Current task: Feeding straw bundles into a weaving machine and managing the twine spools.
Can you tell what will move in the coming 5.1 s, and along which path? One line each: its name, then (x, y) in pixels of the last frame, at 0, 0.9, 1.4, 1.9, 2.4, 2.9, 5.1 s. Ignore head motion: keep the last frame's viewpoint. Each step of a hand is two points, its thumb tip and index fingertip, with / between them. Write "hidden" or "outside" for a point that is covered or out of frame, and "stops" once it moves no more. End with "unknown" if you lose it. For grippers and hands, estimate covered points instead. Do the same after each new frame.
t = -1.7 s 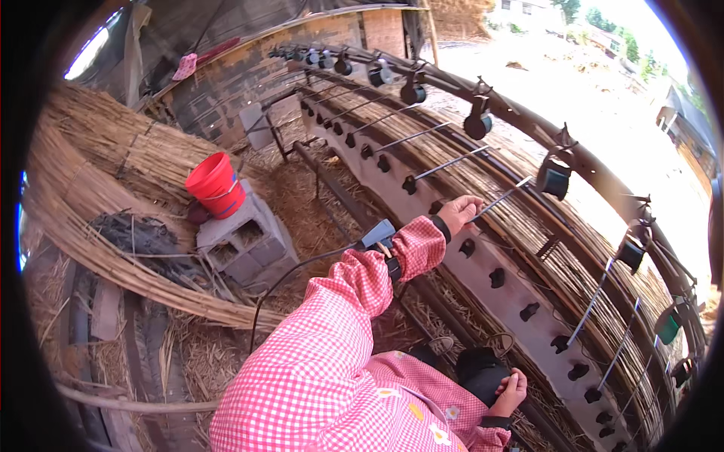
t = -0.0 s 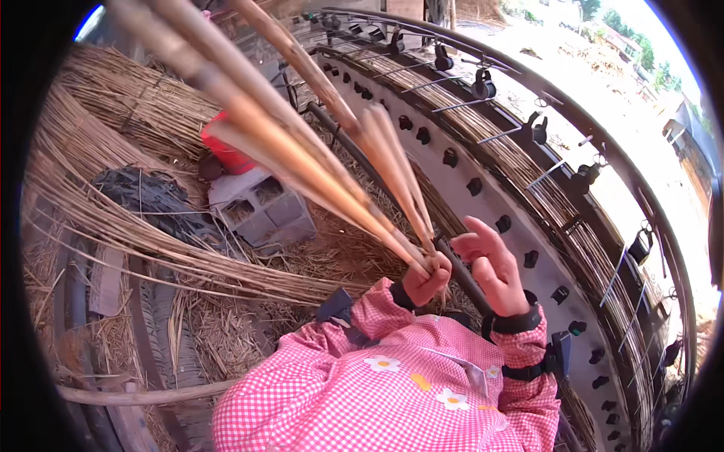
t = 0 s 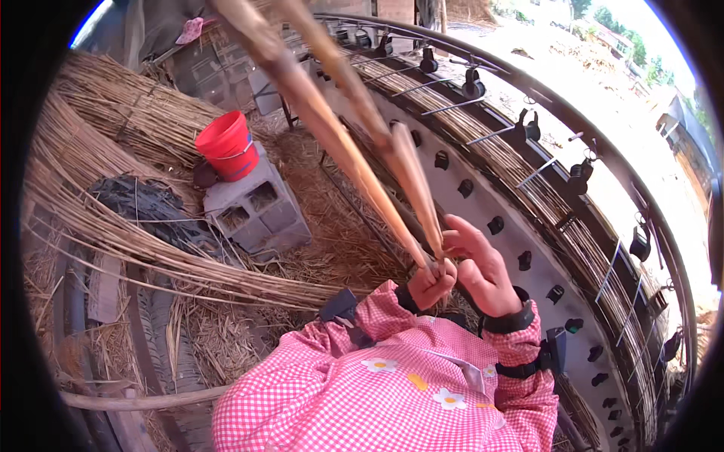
long reed stalk: (339, 153) (548, 251) (509, 224) (531, 191) (507, 216) hidden hidden
long reed stalk: (345, 147) (619, 212) (568, 130) (481, 75) (439, 85) (310, 108) (562, 331)
long reed stalk with loose husk: (390, 147) (627, 219) (570, 135) (493, 78) (442, 87) (322, 108) (428, 314)
left hand: (450, 270)/(451, 270) (560, 259)/(561, 247) (523, 208)/(517, 212) (473, 123)/(471, 124) (442, 146)/(450, 147) (380, 186)/(396, 183) (368, 111)/(372, 113)
right hand: (470, 256)/(458, 230) (656, 338)/(652, 322) (637, 355)/(633, 347) (623, 326)/(614, 321) (602, 336)/(592, 332) (622, 293)/(614, 286) (611, 431)/(611, 431)

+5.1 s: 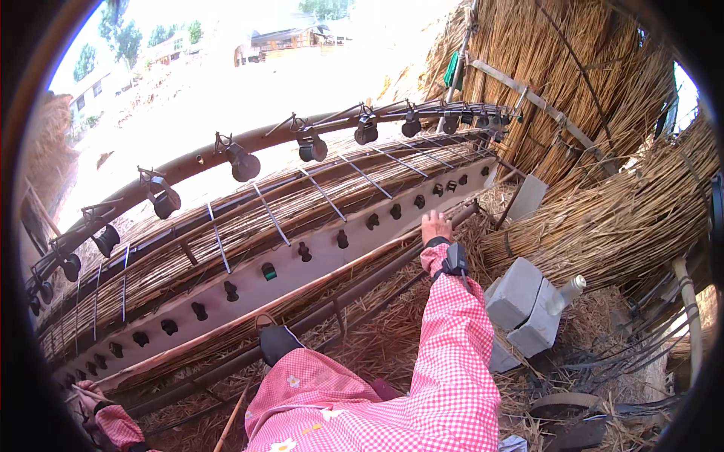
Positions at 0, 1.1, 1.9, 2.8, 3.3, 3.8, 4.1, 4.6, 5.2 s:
long reed stalk: (277, 299) (219, 277) hidden hidden hidden hidden hidden hidden hidden
long reed stalk with loose husk: (232, 418) (232, 418) (244, 430) (210, 214) (229, 322) (158, 331) (170, 297) hidden hidden
left hand: (84, 371)/(85, 370) (92, 339)/(94, 339) (203, 373)/(197, 360) (194, 379)/(202, 355) (158, 344)/(163, 344) (88, 358)/(92, 349) (121, 304)/(128, 303) (132, 316)/(143, 314) outside
right hand: (436, 225)/(436, 224) (358, 201)/(358, 200) (254, 426)/(219, 409) (179, 252)/(170, 264) (331, 238)/(324, 243) (383, 225)/(370, 228) (252, 263)/(241, 266) (245, 141)/(238, 152) (227, 254)/(222, 253)

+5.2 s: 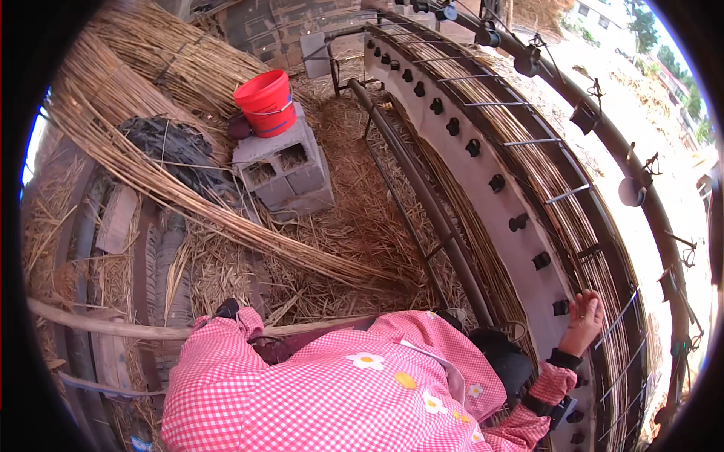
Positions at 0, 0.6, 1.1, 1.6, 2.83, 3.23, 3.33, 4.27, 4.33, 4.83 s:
long wooden pole: (158, 332) (524, 294) (471, 268) (393, 300) (445, 328) (438, 310) (455, 317) (519, 314) (531, 309) (528, 290)
left hand: (275, 311)/(270, 305) (507, 188)/(529, 188) (258, 125)/(272, 112) (216, 277)/(217, 260) unknown
right hand: (598, 302)/(596, 293) (436, 256)/(458, 237) (453, 240)/(458, 236) (406, 276)/(407, 275) (347, 264)/(348, 251) (361, 266)/(365, 253) (369, 273)/(372, 260) (490, 317)/(481, 318) (492, 315)/(482, 316) (488, 301)/(489, 303)

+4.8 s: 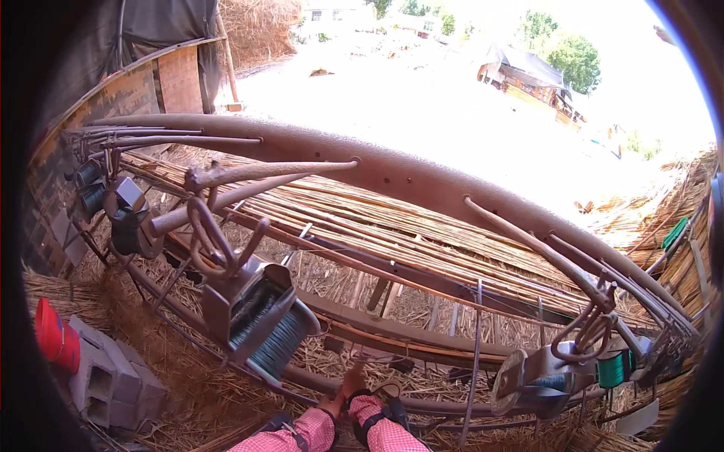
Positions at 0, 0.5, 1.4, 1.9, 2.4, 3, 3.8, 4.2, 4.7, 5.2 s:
long wooden pole: (358, 364) outside hidden hidden hidden hidden hidden hidden hidden hidden
thin reed stalk: hidden hidden hidden hidden hidden (142, 442) (410, 437) (519, 395) (530, 320) hidden
left hand: (344, 390)/(343, 404) outside unknown
right hand: (344, 380)/(348, 379) (322, 383)/(320, 389) unknown

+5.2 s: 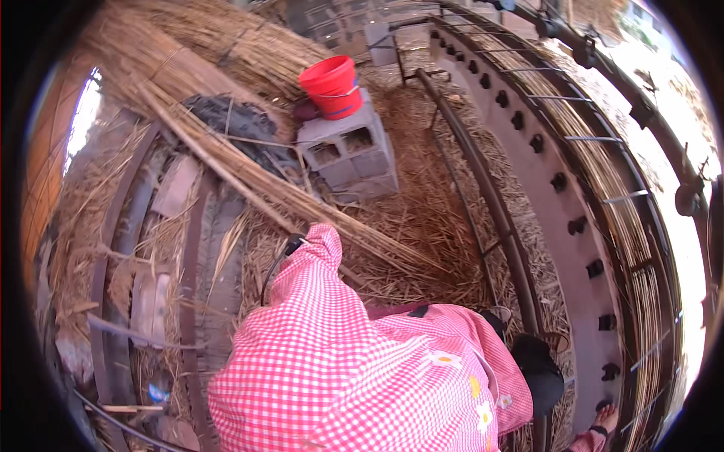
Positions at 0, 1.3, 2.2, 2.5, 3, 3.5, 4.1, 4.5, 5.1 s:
thin reed stalk: hidden (310, 99) (554, 377) (587, 399) (579, 401) (545, 440) (535, 418) (562, 384) (551, 391)
left hand: (325, 227)/(326, 231) (306, 95)/(326, 102) (475, 46)/(477, 53) (600, 294)/(601, 304) (546, 220)/(550, 237) (565, 349)/(559, 350) (573, 373)/(563, 374) (589, 296)/(580, 305) (491, 150)/(495, 156)
right hand: (621, 406)/(616, 403) (562, 331)/(563, 327) outside outside outside outside outside outside outside

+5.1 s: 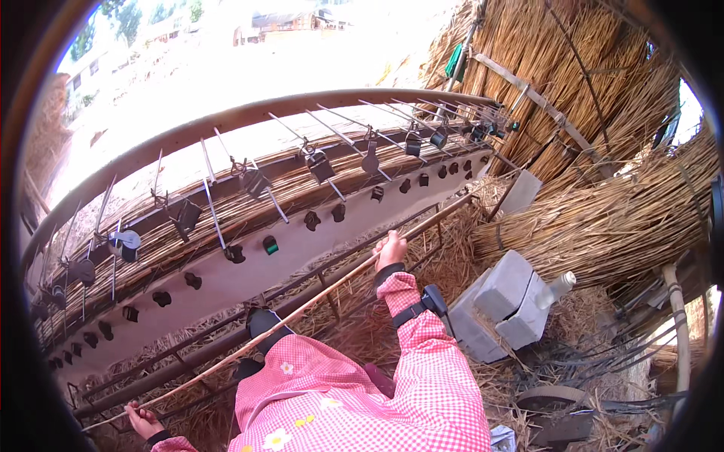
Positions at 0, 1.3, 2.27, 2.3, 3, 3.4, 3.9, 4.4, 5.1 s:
small bunch of reed stalks: hidden hidden hidden hidden hidden hidden (94, 293) (240, 282) (154, 368)
left hand: (127, 405)/(131, 401) (115, 248)/(123, 252) unknown
right hand: (396, 231)/(393, 234) (333, 217)/(329, 217) (253, 303)/(254, 293) (254, 304)/(255, 294) (256, 308)/(257, 299) (252, 308)/(257, 300) (133, 416)/(124, 405) (355, 110)/(327, 129) (428, 211)/(421, 213)

